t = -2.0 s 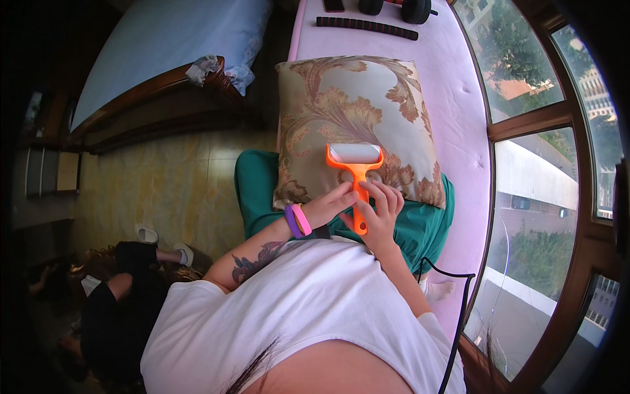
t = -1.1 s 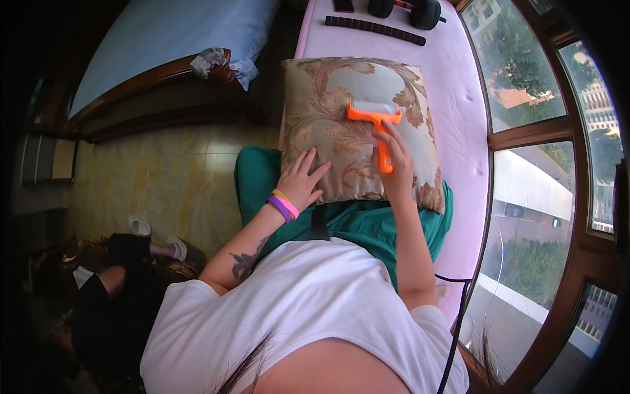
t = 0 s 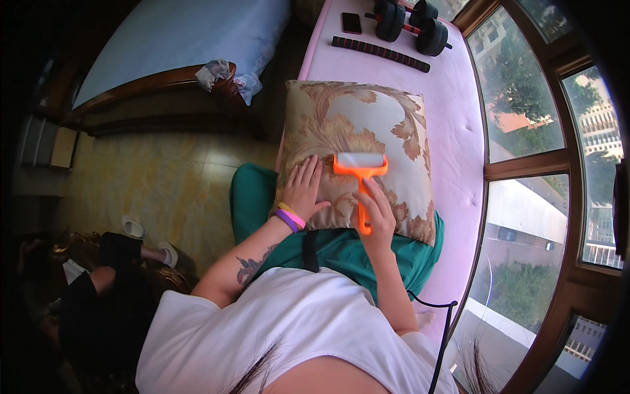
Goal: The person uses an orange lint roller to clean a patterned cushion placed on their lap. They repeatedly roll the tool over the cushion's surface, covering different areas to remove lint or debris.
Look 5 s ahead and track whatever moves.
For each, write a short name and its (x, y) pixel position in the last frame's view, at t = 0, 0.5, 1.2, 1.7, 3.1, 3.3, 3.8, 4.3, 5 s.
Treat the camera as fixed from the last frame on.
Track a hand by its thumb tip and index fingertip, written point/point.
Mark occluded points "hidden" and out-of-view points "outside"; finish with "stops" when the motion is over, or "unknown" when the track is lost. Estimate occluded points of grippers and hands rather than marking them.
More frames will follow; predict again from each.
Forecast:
orange lint roller: (361, 178) (355, 108) (351, 144) (348, 196) (344, 217) (314, 208) (378, 204) (448, 219) (326, 216)
left hand: (328, 202)/(321, 162) (328, 201)/(312, 159) (311, 212)/(289, 178) (301, 216)/(276, 185) (280, 202)/(278, 193) (279, 202)/(278, 193) (277, 203)/(275, 195) (282, 209)/(276, 195) (282, 209)/(281, 192)
right hand: (360, 208)/(360, 193) (354, 129)/(354, 115) (354, 172)/(349, 155) (350, 228)/(346, 219) (357, 220)/(362, 213) (322, 207)/(326, 205) (389, 198)/(387, 199) (461, 209)/(456, 211) (343, 199)/(342, 202)

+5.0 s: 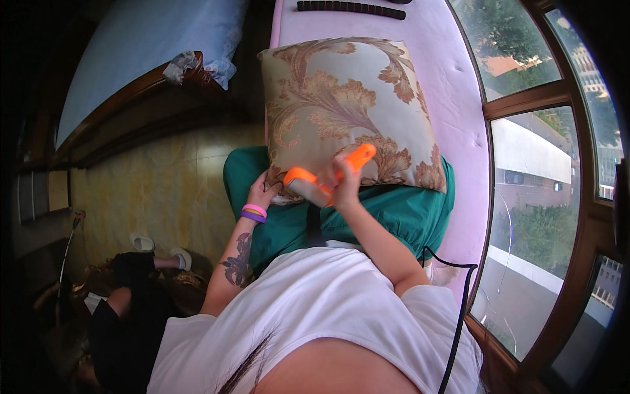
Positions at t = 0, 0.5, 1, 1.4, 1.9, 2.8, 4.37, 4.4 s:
orange lint roller: (325, 179) (428, 160) (462, 167) (374, 142) (374, 130) (461, 148) (410, 93) (418, 97)
beige floral patterned cushion: (348, 117) (344, 117) (342, 119) (330, 110) stops
left hand: (280, 184)/(275, 167) (279, 186)/(274, 168) (279, 184)/(276, 167) (294, 187)/(281, 156) (315, 189)/(298, 150) (331, 191)/(325, 148) (392, 182)/(409, 168) (394, 182)/(412, 169)
right hand: (339, 158)/(339, 162) (461, 152)/(454, 159) (492, 167)/(485, 173) (406, 124)/(400, 131) (404, 110)/(399, 116) (492, 143)/(486, 148) (436, 76)/(433, 79) (444, 80)/(440, 82)

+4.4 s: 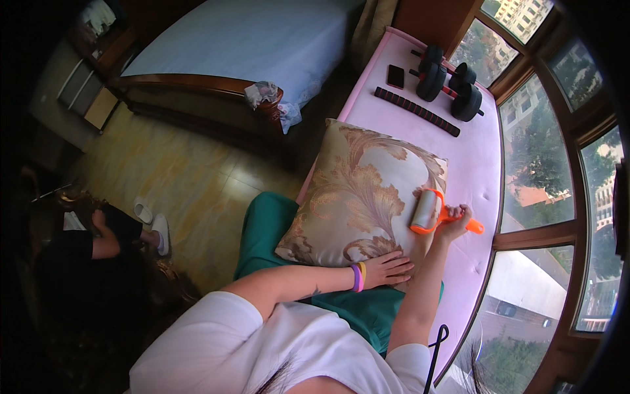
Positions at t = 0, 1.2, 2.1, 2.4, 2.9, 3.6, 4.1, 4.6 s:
orange lint roller: (440, 216) (445, 305) (341, 181) (287, 177) (331, 155) (355, 174) (420, 203) (434, 219)
left hand: (389, 281)/(409, 276) (164, 220)/(142, 200) (366, 323)/(399, 297) (381, 315)/(405, 299) (381, 313)/(405, 298) (360, 319)/(388, 305) (366, 322)/(399, 297) (370, 329)/(405, 306)
right hand: (467, 207)/(463, 208) (434, 297)/(434, 296) (359, 160)/(356, 164) (302, 140)/(301, 148) (367, 139)/(366, 144) (395, 163)/(391, 168) (455, 211)/(451, 215) (479, 210)/(475, 214)

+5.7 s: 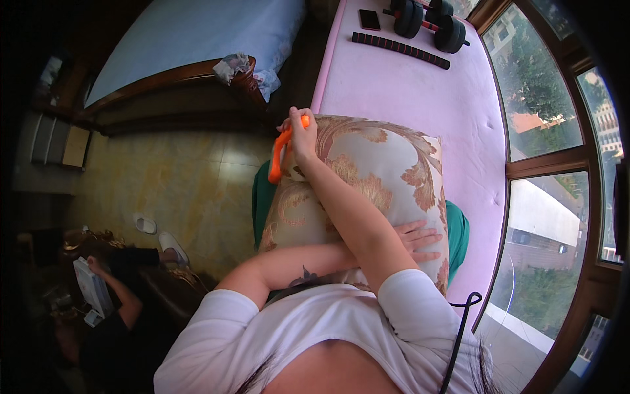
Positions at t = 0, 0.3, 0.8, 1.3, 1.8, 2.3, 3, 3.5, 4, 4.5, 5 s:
orange lint roller: (283, 145) (321, 132) (383, 135) (437, 159) (475, 190) (378, 156) (295, 154) (366, 150) (462, 184) (411, 187) (347, 171)
beige floral patterned cushion: (359, 201) (359, 201) (359, 201) (359, 201) (356, 197) (354, 197) (354, 199) (354, 198) (350, 194) (346, 196) (355, 199)
left hand: (414, 273)/(440, 254) (415, 269)/(440, 254) (398, 282)/(423, 261) (364, 202)/(368, 170) (295, 157)/(294, 149) (274, 165)/(288, 171) (276, 152)/(289, 151) (277, 173)/(277, 168) (277, 173)/(278, 166) (279, 175)/(278, 168) (282, 175)/(280, 167)
right hand: (297, 107)/(295, 116) (364, 93)/(358, 103) (432, 118)/(429, 125) (477, 167)/(475, 170) (518, 199)/(512, 203) (431, 126)/(425, 132) (327, 116)/(324, 124) (419, 124)/(414, 130) (507, 178)/(503, 180) (471, 172)/(464, 173) (397, 142)/(394, 147)

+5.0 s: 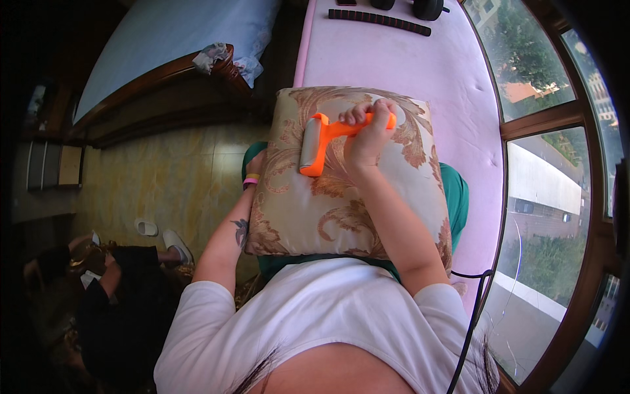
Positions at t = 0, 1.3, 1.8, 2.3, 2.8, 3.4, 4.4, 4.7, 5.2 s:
orange lint roller: (331, 135) (443, 171) (447, 196) (315, 183) (258, 204) (419, 218) (301, 251) (405, 248) (451, 259)
left hand: (273, 155)/(271, 148) (268, 150)/(282, 152) (264, 151)/(270, 148) (265, 152)/(269, 155) (242, 167)/(245, 173) (265, 154)/(274, 154) (305, 167)/(311, 140) (314, 169)/(312, 140) (318, 174)/(319, 145)
right hand: (379, 101)/(377, 106) (496, 162)/(491, 167) (504, 193)/(498, 197) (369, 152)/(360, 160) (280, 160)/(278, 168) (485, 209)/(478, 215) (308, 272)/(318, 267) (464, 259)/(454, 258) (461, 299)/(464, 282)

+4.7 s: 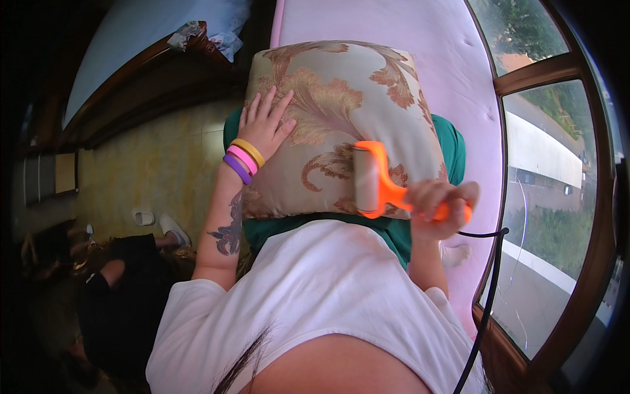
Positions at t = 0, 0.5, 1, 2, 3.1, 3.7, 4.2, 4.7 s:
orange lint roller: (394, 192) (450, 198) (347, 176) (353, 147) (385, 173) (388, 109) (373, 44) (384, 60)
left hand: (292, 123)/(289, 94) (296, 126)/(295, 96) (356, 181)/(367, 166) (369, 156)/(377, 156) (408, 203)/(405, 200) (401, 137)/(403, 124) (384, 51)/(388, 48) (397, 66)/(398, 65)
right hand: (466, 202)/(453, 202) (467, 248)/(469, 228) (307, 251)/(329, 237) outside (393, 246)/(367, 249) (380, 158)/(388, 154) (382, 36)/(381, 45) (394, 52)/(394, 64)

